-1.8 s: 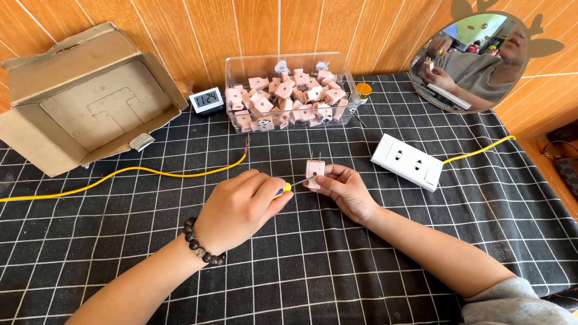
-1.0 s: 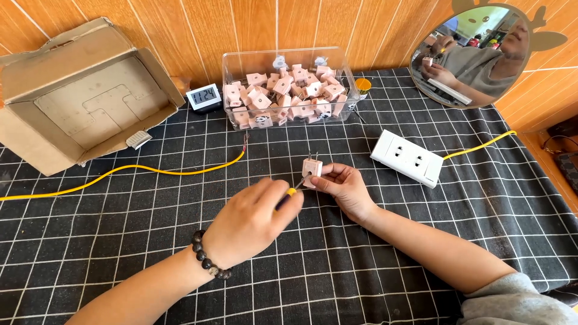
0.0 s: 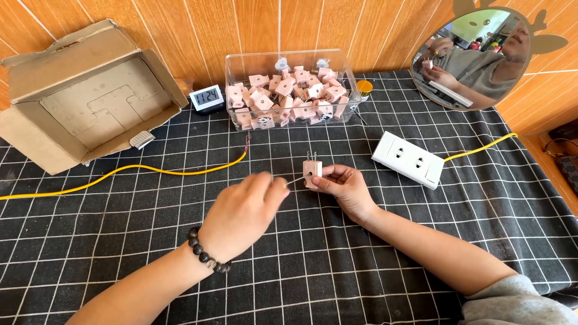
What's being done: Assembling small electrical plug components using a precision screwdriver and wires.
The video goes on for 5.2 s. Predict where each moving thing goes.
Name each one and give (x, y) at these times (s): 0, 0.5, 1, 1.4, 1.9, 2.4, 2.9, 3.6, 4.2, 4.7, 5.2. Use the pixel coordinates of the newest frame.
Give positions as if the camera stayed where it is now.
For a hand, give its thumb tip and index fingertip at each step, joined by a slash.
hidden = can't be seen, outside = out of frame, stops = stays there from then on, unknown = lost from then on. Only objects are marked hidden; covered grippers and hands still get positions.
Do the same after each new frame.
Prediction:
yellow and blue screwdriver: (288, 185) (283, 188) (287, 186) (284, 182) (291, 179) (291, 174) (291, 175) (276, 177) stops
pink two-pin plug: (312, 172) (312, 172) (310, 173) (313, 171) (315, 169) (331, 154) (339, 155) (328, 156) (266, 153) (118, 92) (141, 92)
left hand: (284, 195)/(281, 185) (291, 194)/(280, 182) (290, 197)/(288, 185) (287, 190)/(278, 176) (284, 188)/(285, 181) (281, 186)/(291, 172) (282, 179)/(294, 177) (274, 183)/(276, 175) (259, 161)/(256, 149) (118, 99)/(106, 88) (139, 96)/(133, 87)
right hand: (311, 179)/(313, 175) (313, 178)/(314, 174) (311, 179)/(313, 174) (313, 176)/(314, 172) (314, 175)/(316, 171) (327, 167)/(335, 159) (333, 172)/(347, 158) (325, 164)/(330, 158) (310, 196)/(304, 177) (309, 198)/(303, 193) (307, 198)/(301, 196)

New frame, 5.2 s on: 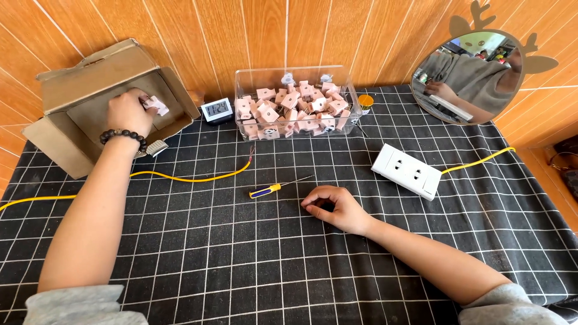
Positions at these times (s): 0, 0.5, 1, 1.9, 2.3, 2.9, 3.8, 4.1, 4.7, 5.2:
pink two-pin plug: (156, 106) (164, 107) (172, 110) stops
pink plug body: (242, 106) (242, 106) (242, 106) hidden hidden (249, 101) (301, 197) (309, 191) (325, 170) (324, 170)
left hand: (155, 109)/(149, 101) (160, 109)/(153, 103) (162, 108)/(157, 99) (248, 118)/(250, 105) (247, 106)/(249, 97) (253, 114)/(251, 92) (297, 212)/(300, 202) (297, 219)/(310, 206) (265, 183)/(274, 175) (271, 185)/(276, 174)
right hand: (307, 208)/(302, 206) (307, 207)/(303, 206) (306, 207)/(302, 206) (306, 209)/(303, 207) (306, 209)/(302, 208) (306, 207)/(301, 206) (312, 203)/(296, 190) (316, 194)/(303, 183) (333, 171)/(319, 166) (335, 169)/(317, 166)

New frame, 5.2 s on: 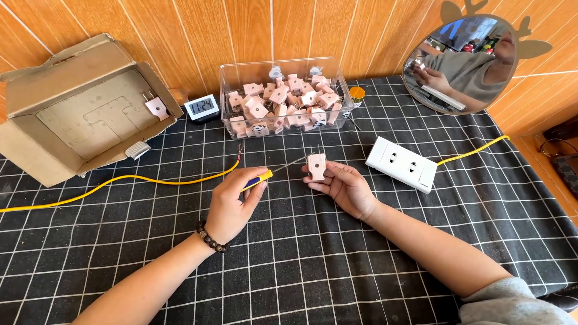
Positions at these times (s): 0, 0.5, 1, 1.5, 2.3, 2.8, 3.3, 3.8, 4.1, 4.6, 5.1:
yellow and blue screwdriver: (267, 174) (269, 181) (268, 180) (269, 186) (264, 183) (264, 188) (263, 182) (262, 183) stops
left hand: (262, 183)/(267, 171) (267, 190)/(274, 185) (264, 192)/(276, 191) (261, 181)/(273, 183) (257, 175)/(268, 175) (256, 176)/(267, 178) (262, 185)/(265, 162) (264, 181)/(267, 167) (263, 186)/(269, 165) (258, 180)/(259, 160) (263, 182)/(266, 165)
right hand: (329, 164)/(311, 161) (328, 167)/(310, 163) (326, 171)/(314, 164) (326, 177)/(322, 165) (325, 176)/(324, 162) (322, 178)/(321, 164) (322, 178)/(320, 165) (320, 179)/(318, 166) (320, 176)/(318, 164) stops

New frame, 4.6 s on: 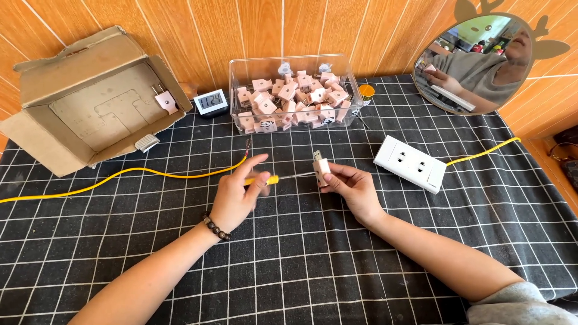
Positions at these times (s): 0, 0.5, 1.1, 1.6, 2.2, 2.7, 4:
pink plug body: (322, 171) (321, 171) (321, 170) (320, 170) (320, 170) (332, 172) (338, 170)
left hand: (265, 175)/(267, 155) (270, 178)/(273, 161) (269, 178)/(274, 165) (266, 174)/(271, 172) (274, 181)/(274, 166) (271, 180)/(273, 170) (271, 182)/(274, 172)

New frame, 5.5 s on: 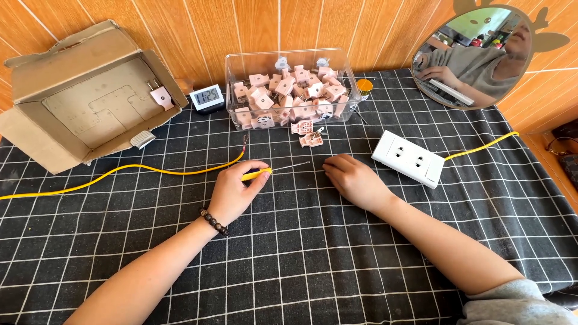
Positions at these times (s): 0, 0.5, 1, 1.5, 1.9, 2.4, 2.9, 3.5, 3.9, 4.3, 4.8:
pink plug body: (312, 140) (312, 140) (305, 140) (305, 153) (307, 151) (307, 151) (307, 160) (310, 169) (310, 169) (310, 169) (317, 176)
pink plug cover half: (302, 127) (302, 127) (302, 127) (302, 127) (302, 127) (302, 127) (302, 127) (302, 127) (303, 148) (317, 166) (305, 156)
small metal plug prong: (321, 131) (321, 131) (322, 136) (323, 142) (324, 147) (326, 142) hidden hidden hidden hidden hidden
left hand: (267, 175)/(268, 165) (263, 170)/(264, 162) (261, 166)/(261, 160) stops
right hand: (328, 174)/(326, 169) (338, 162)/(336, 155) (320, 144)/(306, 130) (320, 153)/(310, 149) (329, 145)/(326, 136) (340, 141)/(332, 116) (309, 167)/(304, 158) (300, 179)/(294, 158) (315, 155)/(310, 148) (319, 165)/(316, 154) (323, 168)/(309, 151)

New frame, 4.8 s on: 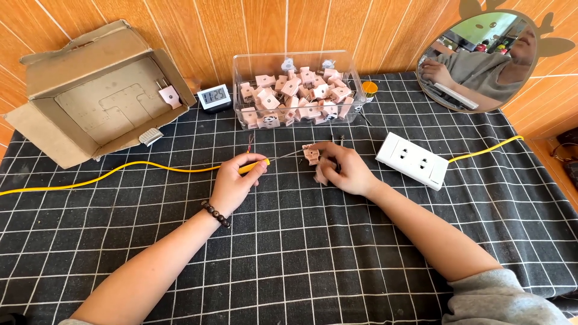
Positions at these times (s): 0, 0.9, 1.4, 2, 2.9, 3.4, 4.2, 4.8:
yellow and blue screwdriver: (266, 162) (266, 162) (269, 163) (274, 169) stops
small metal plug prong: hidden (334, 144) (333, 133) (336, 145) (323, 153) (321, 154) (321, 158) (319, 160)
left hand: (265, 163)/(265, 158) (265, 164)/(265, 158) (267, 166)/(269, 157) (273, 173)/(275, 164) (269, 173)/(275, 165) (268, 171)/(275, 166) (270, 173)/(278, 168) (262, 165)/(269, 168)
right hand: (327, 167)/(314, 150) (345, 145)/(342, 143) (332, 141)/(329, 134) (336, 142)/(337, 146) (328, 150)/(324, 146) (327, 152)/(324, 150) (322, 157)/(321, 153) (320, 159)/(319, 153)

